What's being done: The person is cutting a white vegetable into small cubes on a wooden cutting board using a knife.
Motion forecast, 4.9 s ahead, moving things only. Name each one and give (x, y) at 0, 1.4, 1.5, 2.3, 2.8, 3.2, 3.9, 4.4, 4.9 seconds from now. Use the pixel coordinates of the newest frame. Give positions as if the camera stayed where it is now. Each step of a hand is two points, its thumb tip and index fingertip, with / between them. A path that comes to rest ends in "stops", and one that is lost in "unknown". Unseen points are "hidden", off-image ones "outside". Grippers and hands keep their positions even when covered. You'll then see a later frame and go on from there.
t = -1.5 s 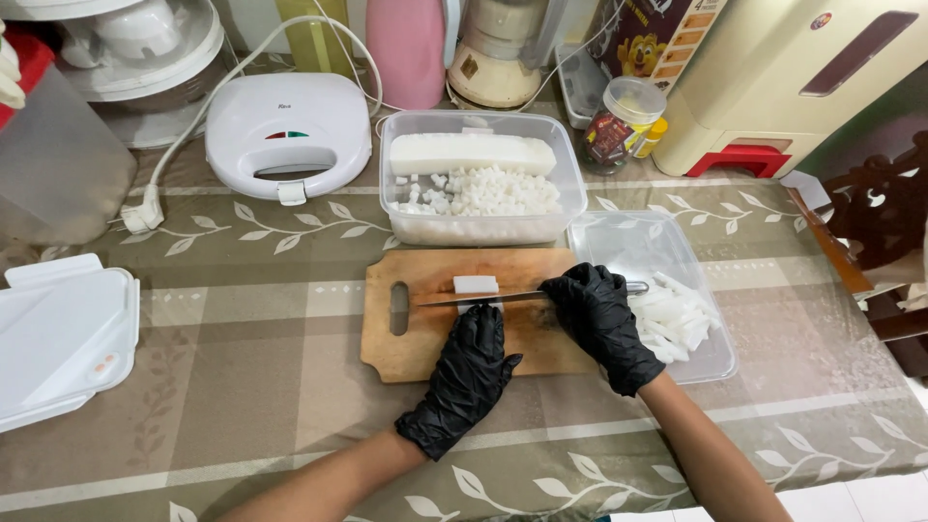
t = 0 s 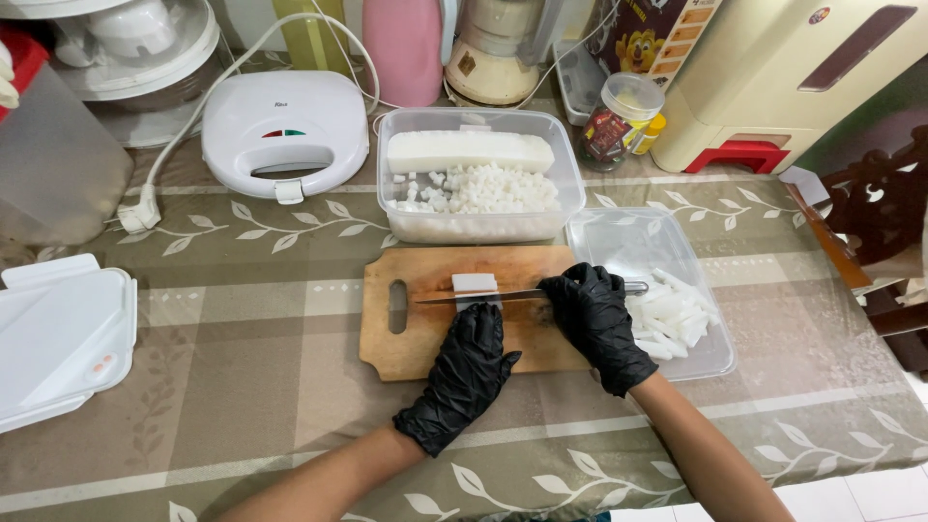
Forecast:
kitchen knife: (525, 293) (493, 329) stops
sliced white vegetable slab: (474, 284) (479, 287) (479, 285) (478, 289) (475, 289) (475, 287) (486, 286) (517, 287) (660, 331)
left hand: (525, 354)/(497, 308) (481, 310)/(475, 270) (482, 311)/(475, 270) (483, 305)/(469, 268) (488, 300)/(462, 256) (490, 299)/(470, 262) (488, 292)/(480, 260) (518, 295)/(516, 273) (640, 332)/(651, 310)
right hand: (555, 310)/(547, 290) (511, 323)/(510, 314) (510, 325)/(510, 316) (509, 306)/(509, 275) (475, 294)/(475, 269) (477, 290)/(477, 265) (492, 291)/(491, 273) (528, 295)/(528, 279) (720, 335)/(723, 324)

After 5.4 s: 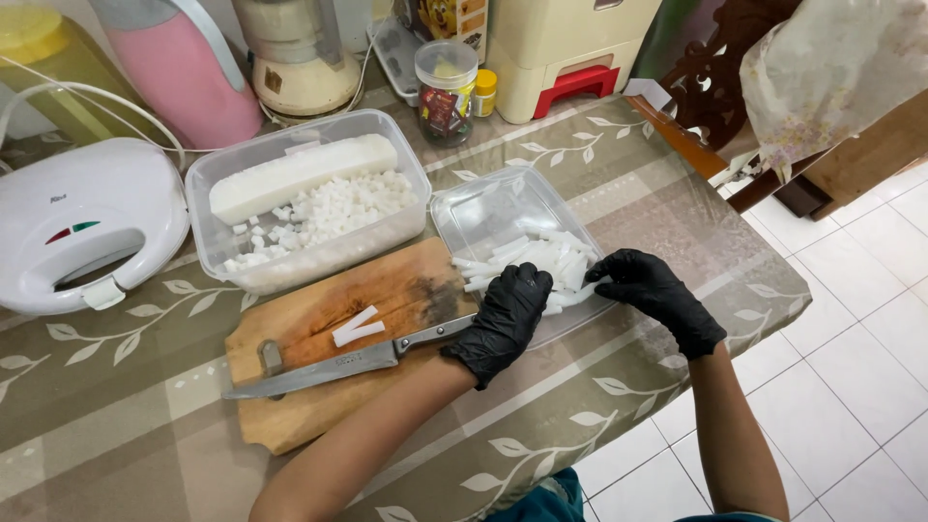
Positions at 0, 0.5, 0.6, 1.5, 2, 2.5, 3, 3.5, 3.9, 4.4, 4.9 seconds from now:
kitchen knife: (362, 360) (362, 360) (362, 360) (362, 360) (362, 360) (362, 360) (362, 360) (362, 360) (349, 369) (359, 360) (391, 336)
sliced white vegetable slab: (568, 297) (531, 303) (531, 303) hidden hidden hidden hidden hidden hidden hidden hidden
white vegetable strip: (357, 320) (357, 320) (355, 322) (342, 332) (367, 316) (539, 272) hidden hidden hidden hidden hidden
white vegetable strip: (361, 334) (361, 334) hidden hidden hidden hidden (361, 333) (363, 333) (334, 320) (306, 336) (306, 336)
left hand: (540, 306)/(542, 288) (448, 300)/(444, 282) (407, 302)/(402, 283) (344, 334)/(327, 310) (377, 311)/(362, 306) (401, 317)/(392, 299) (369, 334)/(357, 321) (369, 331)/(358, 320) (348, 317)/(337, 309) (310, 297)/(297, 286) (242, 282)/(221, 268)
right hand: (589, 289)/(589, 273) (553, 274)/(548, 257) (512, 282)/(505, 267) (345, 332)/(344, 320) (372, 327)/(371, 310) (532, 281)/(533, 268) (535, 293)/(537, 280) (467, 308)/(469, 297) (371, 363)/(374, 350) (373, 366)/(370, 352) (413, 358)/(401, 327)

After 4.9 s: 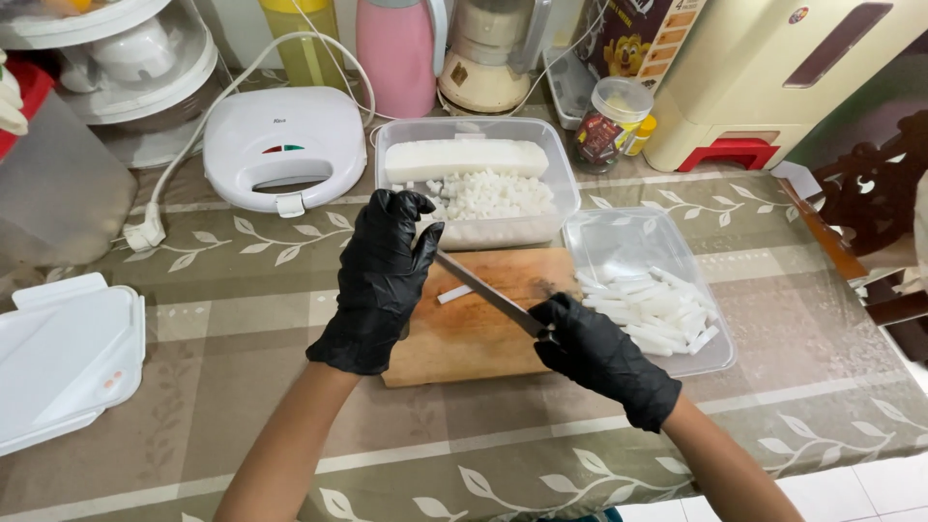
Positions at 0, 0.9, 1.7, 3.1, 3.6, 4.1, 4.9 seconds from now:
kitchen knife: (522, 318) (549, 343) (531, 354) (529, 360) (519, 353) (527, 356) (507, 353)
left hand: (439, 226)/(430, 209) (469, 286)/(457, 269) (459, 280)/(453, 279) (452, 283)/(447, 286) (454, 281)/(445, 283) (445, 289)/(442, 286) (443, 288)/(438, 290)
right hand: (539, 343)/(536, 312) (553, 347)/(537, 313) (533, 355)/(515, 322) (533, 362)/(514, 328) (519, 350)/(505, 321) (530, 357)/(511, 325) (511, 356)/(492, 324)

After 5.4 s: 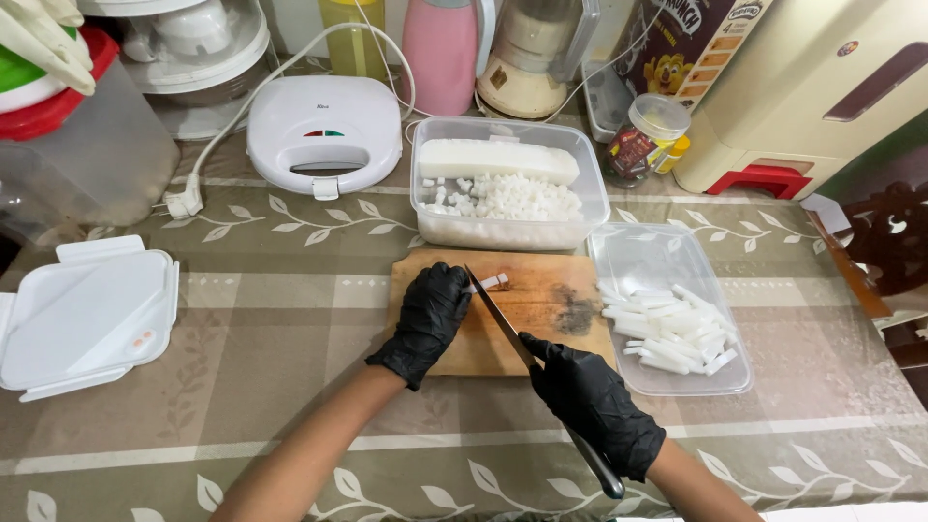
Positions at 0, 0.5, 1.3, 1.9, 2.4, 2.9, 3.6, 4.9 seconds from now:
kitchen knife: (532, 365) (523, 361) (538, 357) (489, 319) (485, 321) (500, 326) stops
left hand: (466, 287)/(459, 289) (463, 287)/(458, 288) (458, 266)/(453, 262) (465, 291)/(465, 269) (475, 286)/(474, 271) (480, 287)/(475, 270) (482, 285)/(473, 275) (490, 280)/(484, 258)
right hand: (539, 369)/(523, 334) (529, 362)/(514, 328) (544, 364)/(524, 328) (508, 337)/(476, 316) (500, 343)/(477, 329) (502, 284)/(492, 260) (476, 290)/(476, 274) (481, 285)/(484, 259)

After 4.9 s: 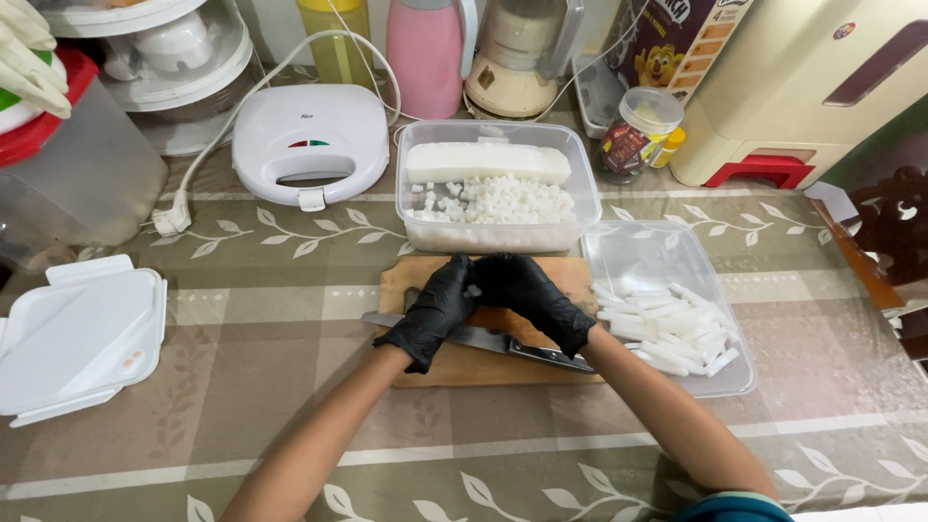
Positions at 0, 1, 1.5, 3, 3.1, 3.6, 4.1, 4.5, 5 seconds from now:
white vegetable strip: (473, 290) hidden hidden (650, 261) stops
left hand: (480, 287)/(473, 264) (659, 259)/(654, 241) (643, 256)/(654, 241) (489, 301)/(494, 279) (487, 300)/(494, 274) (626, 287)/(641, 270) (646, 263)/(655, 251) (668, 294)/(668, 281) (656, 318)/(655, 301)
right hand: (470, 293)/(472, 266) (657, 260)/(664, 233) (662, 254)/(661, 231) (695, 277)/(696, 259) (697, 284)/(700, 263) (693, 295)/(691, 276) (695, 287)/(697, 271) (686, 311)/(683, 295) (675, 307)/(674, 294)

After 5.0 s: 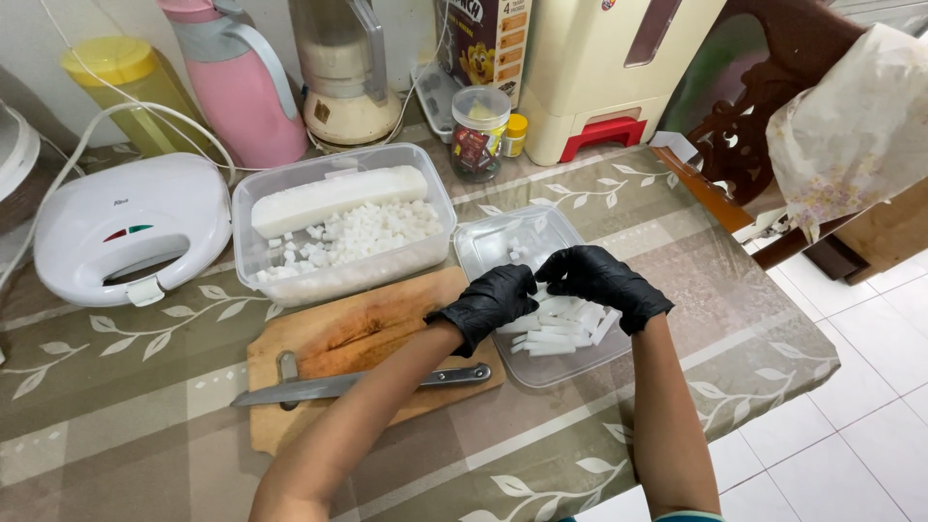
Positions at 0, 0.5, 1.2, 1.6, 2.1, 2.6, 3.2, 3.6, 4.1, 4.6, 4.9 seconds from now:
kitchen knife: (348, 384) (348, 384) (348, 384) (348, 384) (348, 384) (347, 393) (368, 385) (387, 352) (423, 365) (428, 399) (423, 399)
white vegetable strip: (539, 291) (541, 291) (542, 292) (471, 306) (371, 326) (361, 328) (348, 338) (348, 338) (362, 331) stops
left hand: (535, 305)/(531, 288) (543, 300)/(529, 288) (546, 299)/(536, 283) (499, 299)/(491, 281) (373, 329)/(361, 322) (359, 327)/(343, 320) (335, 308)/(322, 302) (272, 283)/(258, 274) (365, 342)/(351, 321) (371, 321)/(352, 332) (366, 324)/(361, 323)
right hand: (541, 292)/(539, 279) (543, 293)/(540, 280) (541, 293)/(538, 281) (537, 271)/(530, 257) (481, 292)/(470, 276) (397, 386)/(389, 372) (409, 396)/(386, 375) (420, 366)/(400, 333) (426, 363)/(442, 359) (456, 394)/(421, 348) (455, 396)/(415, 355)

